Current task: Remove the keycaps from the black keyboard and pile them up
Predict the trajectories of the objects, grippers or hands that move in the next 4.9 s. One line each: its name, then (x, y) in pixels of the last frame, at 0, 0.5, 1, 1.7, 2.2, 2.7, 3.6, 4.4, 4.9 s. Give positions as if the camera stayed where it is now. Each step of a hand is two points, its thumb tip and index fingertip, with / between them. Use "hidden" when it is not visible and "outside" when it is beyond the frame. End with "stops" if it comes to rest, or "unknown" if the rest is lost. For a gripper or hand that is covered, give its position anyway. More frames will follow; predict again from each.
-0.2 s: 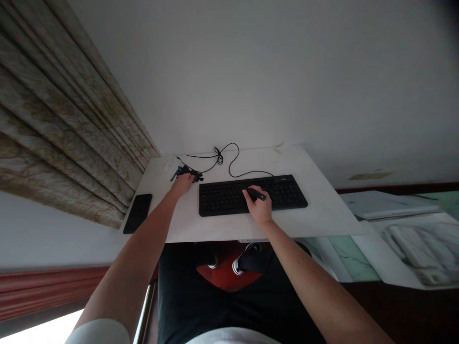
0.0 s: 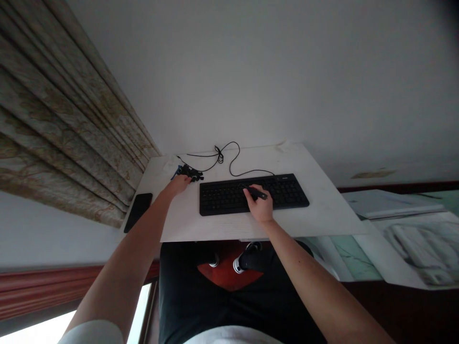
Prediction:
black keycap puller: (257, 193) (257, 193) (257, 193) (260, 191) (233, 179) (227, 175) (223, 178) stops
left hand: (190, 179)/(190, 186) (187, 183)/(186, 188) (189, 179)/(189, 182) (219, 197)/(222, 191) (220, 197)/(221, 189) (218, 195)/(220, 190) (220, 191)/(220, 190) (220, 191)/(220, 190) (224, 196)/(222, 192)
right hand: (246, 191)/(247, 190) (246, 191)/(248, 189) (246, 191)/(248, 189) (248, 188)/(250, 187) (223, 187)/(225, 189) (220, 186)/(224, 190) (216, 187)/(219, 189) stops

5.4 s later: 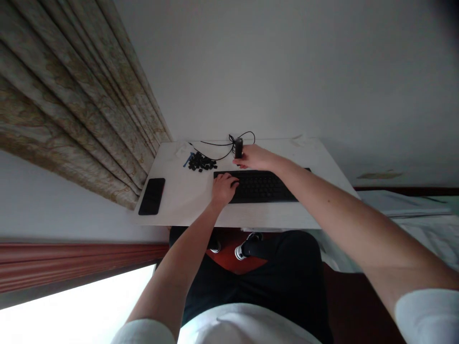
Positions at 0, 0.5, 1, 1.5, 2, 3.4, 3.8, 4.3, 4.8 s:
black keycap puller: (239, 150) (273, 163) (291, 185) (290, 184) (290, 184) (264, 167) (250, 163) (248, 166) (245, 167)
black keycap: hidden (231, 182) (224, 179) (203, 168) (205, 175) hidden hidden hidden hidden
left hand: (237, 185)/(238, 183) (235, 182)/(235, 181) (230, 179)/(229, 175) (206, 170)/(206, 166) (206, 176)/(207, 173) (239, 187)/(242, 179) stops
right hand: (232, 164)/(235, 165) (257, 166)/(260, 170) (278, 181)/(280, 183) (277, 181)/(278, 183) (278, 180)/(279, 182) (251, 172)/(254, 173) (240, 173)/(245, 174) (239, 176)/(242, 176) (237, 178)/(239, 179)

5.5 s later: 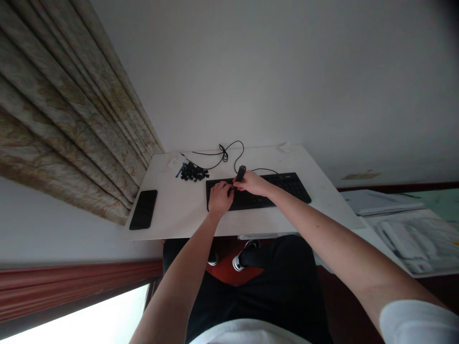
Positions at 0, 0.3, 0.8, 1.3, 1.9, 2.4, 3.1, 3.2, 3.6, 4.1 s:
black keycap puller: (240, 174) (237, 171) (233, 165) (239, 171) (236, 170) (235, 170) (234, 173) (234, 173) (233, 174) (231, 151)
right hand: (231, 187)/(233, 187) (230, 186)/(231, 185) (225, 180)/(228, 180) (231, 183)/(232, 183) (229, 183)/(231, 182) (227, 182)/(229, 182) (227, 184)/(227, 185) (226, 184)/(227, 185) (227, 185)/(228, 186) (222, 170)/(225, 169)

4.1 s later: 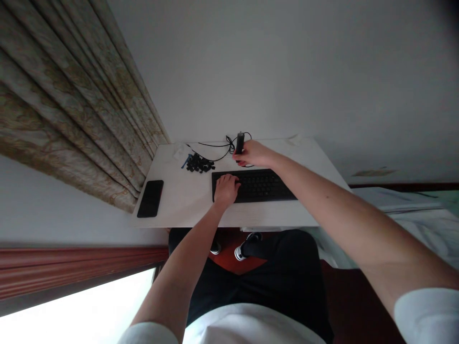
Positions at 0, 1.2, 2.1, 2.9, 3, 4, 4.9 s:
black keycap puller: (240, 144) (300, 188) (297, 188) (297, 188) (298, 189) (316, 190) (316, 189)
black keycap: hidden hidden (249, 170) (202, 177) (201, 177) hidden hidden
left hand: (238, 186)/(238, 183) (238, 183)/(240, 180) (245, 171)/(251, 171) (202, 181)/(205, 179) (202, 181)/(204, 178) (217, 179)/(217, 176) (239, 184)/(242, 182)
right hand: (229, 164)/(232, 162) (288, 184)/(288, 182) (287, 183)/(286, 181) (287, 183)/(286, 181) (287, 183)/(288, 182) (305, 182)/(302, 182) (304, 180)/(302, 182)

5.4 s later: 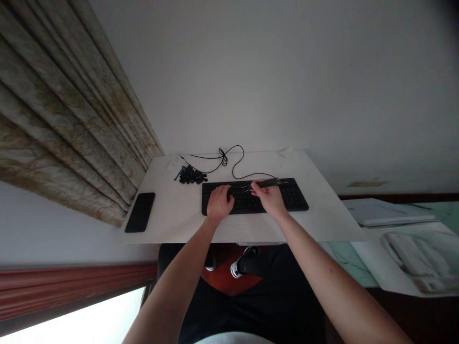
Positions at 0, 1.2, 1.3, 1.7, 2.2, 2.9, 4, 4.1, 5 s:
black keycap puller: (267, 183) (241, 175) (240, 177) (240, 177) (242, 176) (239, 178) (237, 173) (236, 156) (278, 196)
right hand: (252, 184)/(252, 185) (230, 186)/(233, 187) (230, 187)/(233, 188) (230, 187)/(232, 187) (231, 187)/(232, 187) (229, 188)/(231, 188) (227, 181)/(228, 181) (226, 173)/(228, 172) (267, 192)/(268, 191)

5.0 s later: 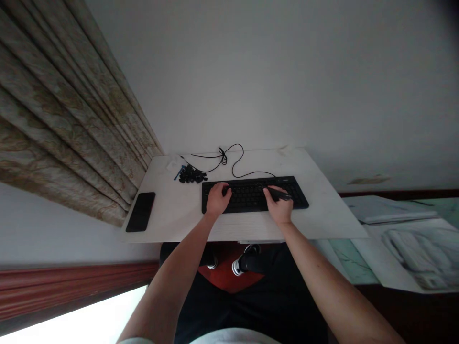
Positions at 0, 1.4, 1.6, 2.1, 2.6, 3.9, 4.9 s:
black keycap puller: (278, 194) (277, 193) (279, 193) (286, 193) (266, 175) (248, 179) (242, 176)
black keycap: (225, 190) (195, 178) hidden hidden hidden hidden hidden
left hand: (228, 190)/(229, 187) (198, 177)/(198, 181) (228, 189)/(229, 188) (237, 195)/(239, 192) (232, 196)/(235, 188) (235, 192)/(236, 191) (236, 194)/(236, 191)
right hand: (267, 190)/(268, 189) (268, 189)/(268, 187) (268, 189)/(269, 187) (275, 188)/(276, 187) (250, 177)/(252, 180) (236, 185)/(240, 185) (235, 186)/(238, 186)

